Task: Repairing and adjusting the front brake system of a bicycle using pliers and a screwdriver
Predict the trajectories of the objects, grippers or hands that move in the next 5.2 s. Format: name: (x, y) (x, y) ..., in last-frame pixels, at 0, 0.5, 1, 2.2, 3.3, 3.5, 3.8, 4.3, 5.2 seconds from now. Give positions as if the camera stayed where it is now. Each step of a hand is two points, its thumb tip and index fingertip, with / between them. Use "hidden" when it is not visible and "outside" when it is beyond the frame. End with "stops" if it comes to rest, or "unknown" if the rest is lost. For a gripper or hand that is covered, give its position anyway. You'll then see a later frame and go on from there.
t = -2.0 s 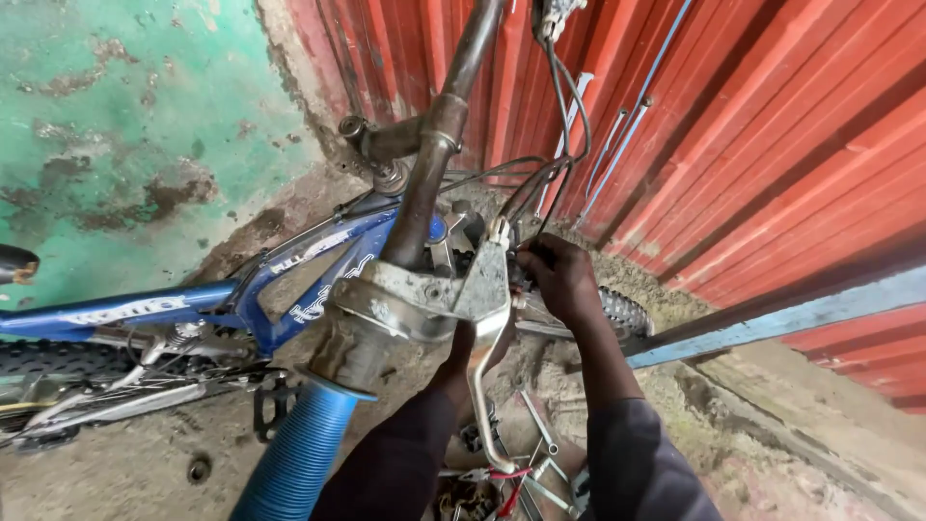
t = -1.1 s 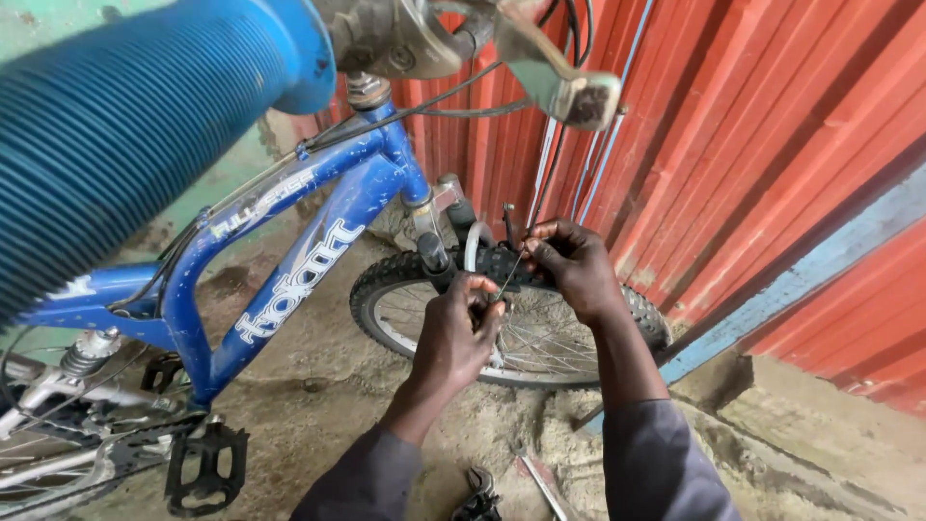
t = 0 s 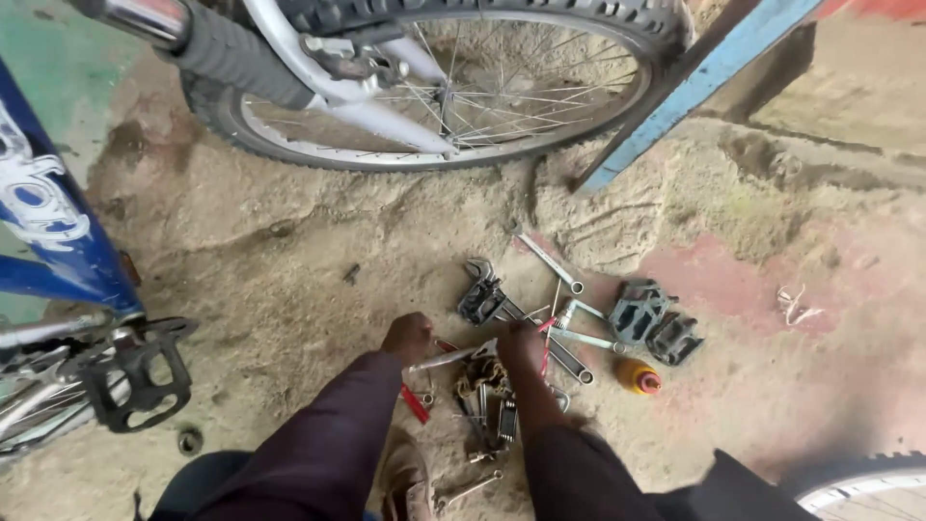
curved metal brake cable guide tube: hidden hidden hidden hidden hidden (357, 57) (356, 108) (349, 128) (329, 186)
dirty brown rag: (479, 381) (447, 430) (397, 505) (380, 374) stops
left hand: (432, 341)/(431, 340) (441, 386)/(445, 391) (424, 433)/(430, 442) (461, 402)/(463, 395) (355, 98)/(418, 157) (340, 71)/(404, 71) (335, 95)/(387, 111) (318, 103)/(384, 68) (273, 169)/(394, 195)
right hand: (490, 325)/(497, 326) (452, 422)/(455, 399) (410, 483)/(409, 456) (484, 381)/(489, 374) outside outside (431, 85)/(437, 89) (337, 254)/(354, 266) unknown

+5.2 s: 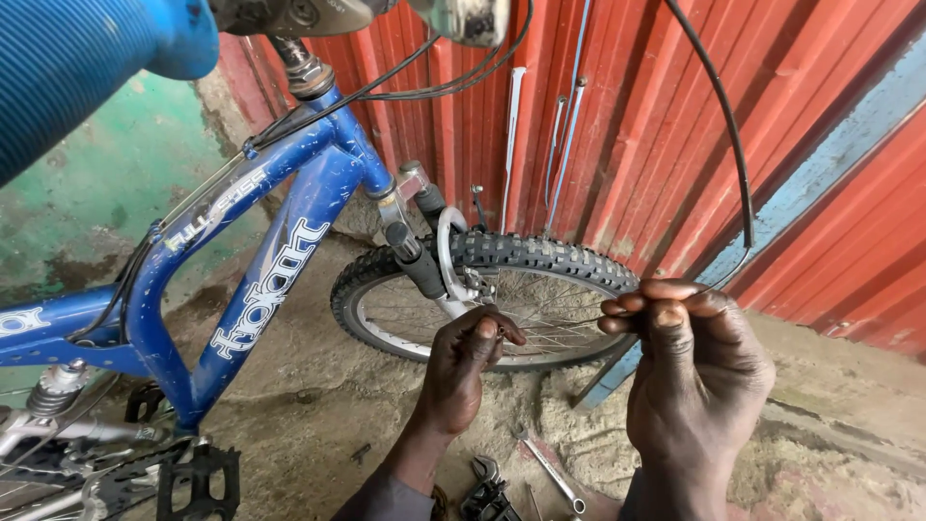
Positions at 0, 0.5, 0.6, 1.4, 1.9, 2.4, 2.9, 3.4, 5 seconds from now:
black brake cable with steel inner wire: (739, 159) (740, 184) (751, 188) (702, 205) (643, 188) (640, 210) (616, 206) (595, 208) (562, 165)
curved metal brake cable guide tube: (499, 334) (504, 341) (504, 343) (514, 341) (512, 340) (513, 338) (513, 344) (510, 341) (511, 300)
left hand: (490, 322)/(519, 345) (494, 328)/(523, 352) (495, 330)/(523, 354) (504, 333)/(530, 348) (503, 338)/(518, 351) (504, 338)/(517, 352) (511, 346)/(525, 370) (502, 337)/(518, 362) (510, 313)/(518, 310)
right hand: (667, 307)/(666, 305) (662, 313)/(647, 304) (665, 315)/(647, 304) (608, 329)/(591, 323) (569, 325)/(554, 333) (548, 332)/(536, 335) (543, 326)/(530, 343) (547, 321)/(538, 341) (810, 178)/(866, 147)

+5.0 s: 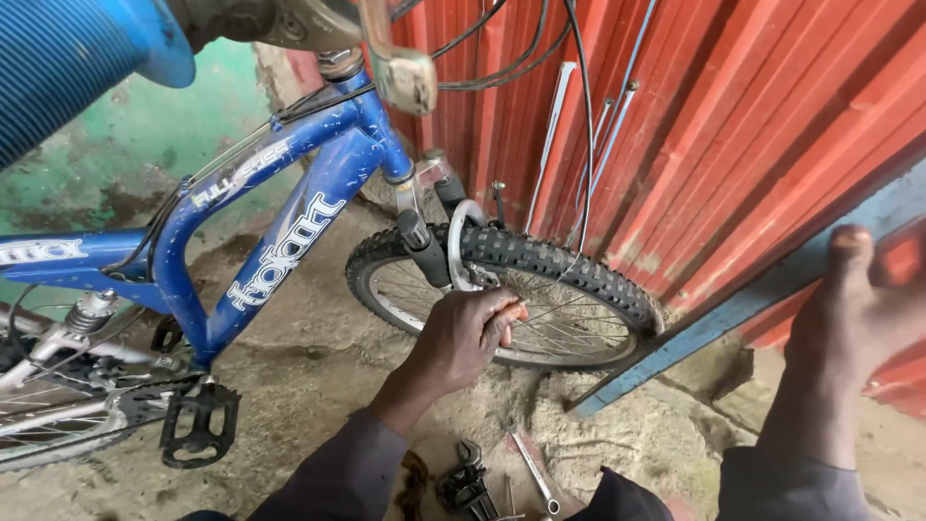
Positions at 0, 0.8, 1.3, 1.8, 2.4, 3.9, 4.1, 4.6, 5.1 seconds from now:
black brake cable with steel inner wire: (589, 181) (556, 152) (578, 206) (567, 216) (548, 203) (526, 221) (528, 228) (541, 230) (592, 232)
curved metal brake cable guide tube: (514, 307) (471, 301) (487, 333) (482, 332) (477, 315) (500, 327) (505, 336) (494, 333) (479, 329)
left hand: (510, 319)/(519, 318) (467, 308)/(476, 321) (484, 330)/(486, 352) (480, 326)/(477, 349) (481, 329)/(489, 348) (500, 333)/(518, 346) (504, 340)/(513, 342) (490, 337)/(509, 354) (477, 337)/(494, 347)
right hand: (853, 237)/(924, 215) (758, 235)/(884, 251) (534, 310)/(515, 332) (506, 312)/(492, 340) (520, 335)/(509, 347) (555, 421)/(534, 426) (545, 409)/(526, 415) (609, 366)/(546, 364) (519, 308)/(509, 314)

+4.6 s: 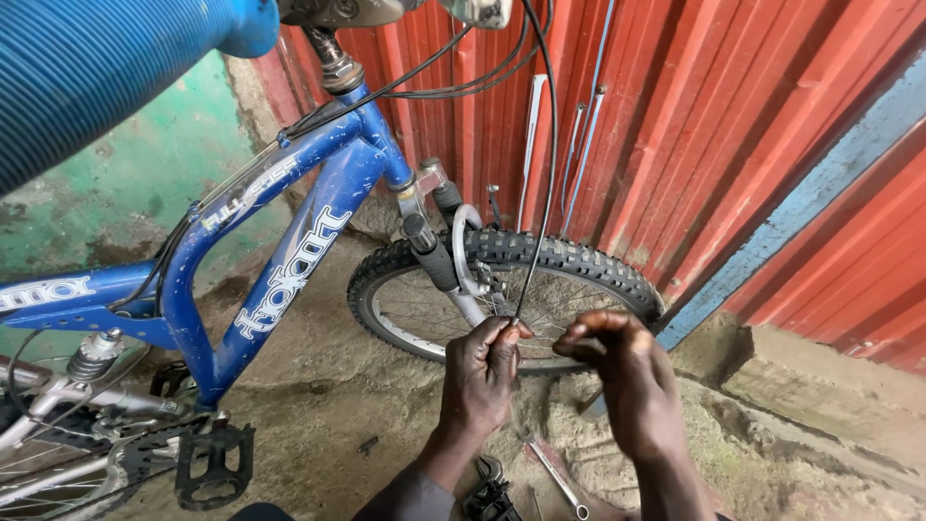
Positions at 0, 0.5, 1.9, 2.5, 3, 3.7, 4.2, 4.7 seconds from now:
black brake cable with steel inner wire: (547, 217) (599, 210) (619, 215) (598, 222) (599, 222) (614, 224) (548, 209) (522, 159)
curved metal brake cable guide tube: (514, 323) (500, 320) (503, 322) (510, 336) (509, 334) (513, 341) (506, 297) (501, 269)
left hand: (512, 327)/(530, 342) (499, 328)/(515, 336) (492, 329)/(499, 314) (502, 336)/(518, 338) (500, 335)/(516, 342) (512, 345)/(519, 364) (509, 310)/(527, 328) (499, 271)/(519, 280)
right hand: (634, 332)/(571, 342) (539, 290)/(529, 299) (552, 298)/(527, 315) (552, 291)/(533, 313) (545, 297)/(528, 316) (543, 301)/(524, 318) (553, 323)/(548, 290) (546, 396)/(520, 385)

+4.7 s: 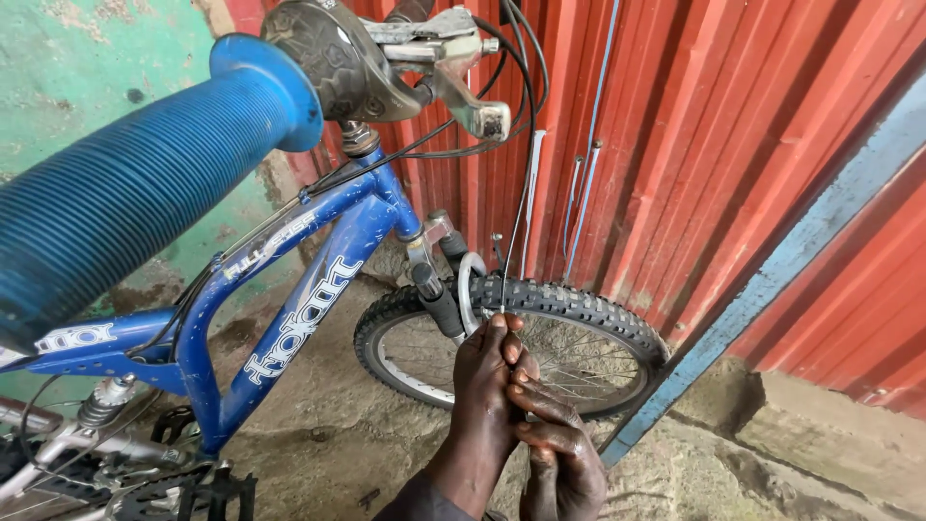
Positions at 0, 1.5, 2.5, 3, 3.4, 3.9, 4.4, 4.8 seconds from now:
black brake cable with steel inner wire: (519, 210) (510, 211) (517, 239) (484, 257) (485, 240) (561, 329) stops
curved metal brake cable guide tube: (502, 313) (482, 296) (487, 335) (472, 358) (440, 333) (561, 327) stops
left hand: (500, 315)/(519, 323) (483, 299)/(499, 308) (492, 344)/(499, 346) (490, 374)/(484, 361) (450, 347)/(450, 343) (447, 380)/(465, 385) outside outside
right hand: (543, 439)/(518, 427) (612, 398)/(571, 390) (492, 388)/(492, 391) (493, 392)/(482, 388) (528, 356)/(528, 355) (595, 405)/(552, 412) outside outside

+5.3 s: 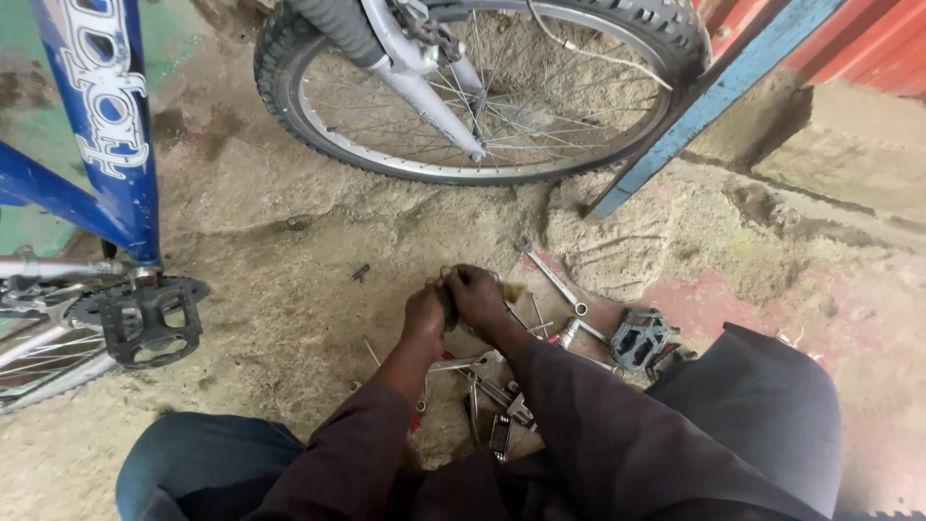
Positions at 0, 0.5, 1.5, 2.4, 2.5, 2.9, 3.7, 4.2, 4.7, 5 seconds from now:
dirty brown rag: (453, 304) (442, 316) (439, 323) (511, 287) (511, 282) (533, 276) stops
red-handled screwdriver: (414, 420) (414, 420) (414, 420) (414, 420) (414, 420) (399, 400) (421, 188) (429, 147) (416, 125) (413, 127)
left hand: (430, 277)/(454, 287) (437, 284)/(431, 280) (435, 290)/(446, 303) (426, 308)/(423, 295) (425, 309)/(424, 302) (392, 398)/(388, 401) (398, 139)/(424, 158) (433, 67)/(421, 57) (432, 74)/(416, 44) (433, 72)/(419, 40)
right hand: (436, 280)/(434, 288) (462, 256)/(426, 277) (426, 283)/(423, 316) (494, 296)/(512, 295) (498, 293)/(521, 291) (483, 290)/(487, 292) (451, 268)/(441, 276) (481, 240)/(446, 243) (473, 225)/(433, 228) (471, 228)/(433, 232)

